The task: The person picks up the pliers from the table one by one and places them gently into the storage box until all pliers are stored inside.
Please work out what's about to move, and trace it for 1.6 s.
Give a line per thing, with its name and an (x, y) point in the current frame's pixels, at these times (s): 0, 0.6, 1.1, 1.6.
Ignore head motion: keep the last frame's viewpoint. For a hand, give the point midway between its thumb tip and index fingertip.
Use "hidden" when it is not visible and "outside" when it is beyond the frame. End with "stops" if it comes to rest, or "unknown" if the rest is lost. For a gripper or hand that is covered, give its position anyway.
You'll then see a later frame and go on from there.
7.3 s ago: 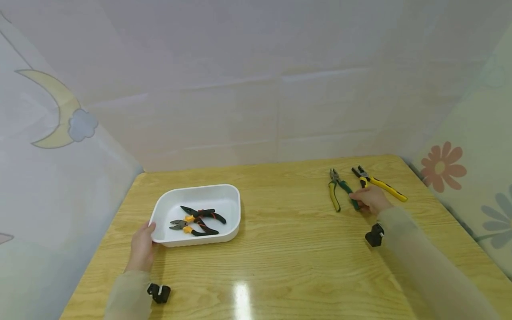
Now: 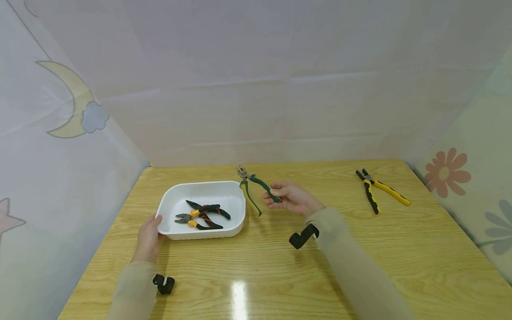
green and yellow pliers: (252, 183) (239, 185) (228, 189) (218, 191)
right hand: (273, 190) (261, 191) (251, 192) (240, 193)

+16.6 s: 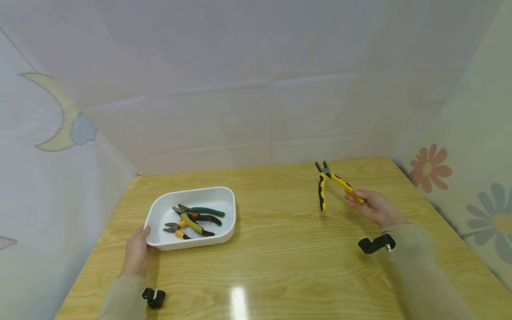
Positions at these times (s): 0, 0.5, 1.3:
yellow and black pliers: (330, 180) (317, 179) (301, 179)
right hand: (357, 190) (345, 189) (328, 187)

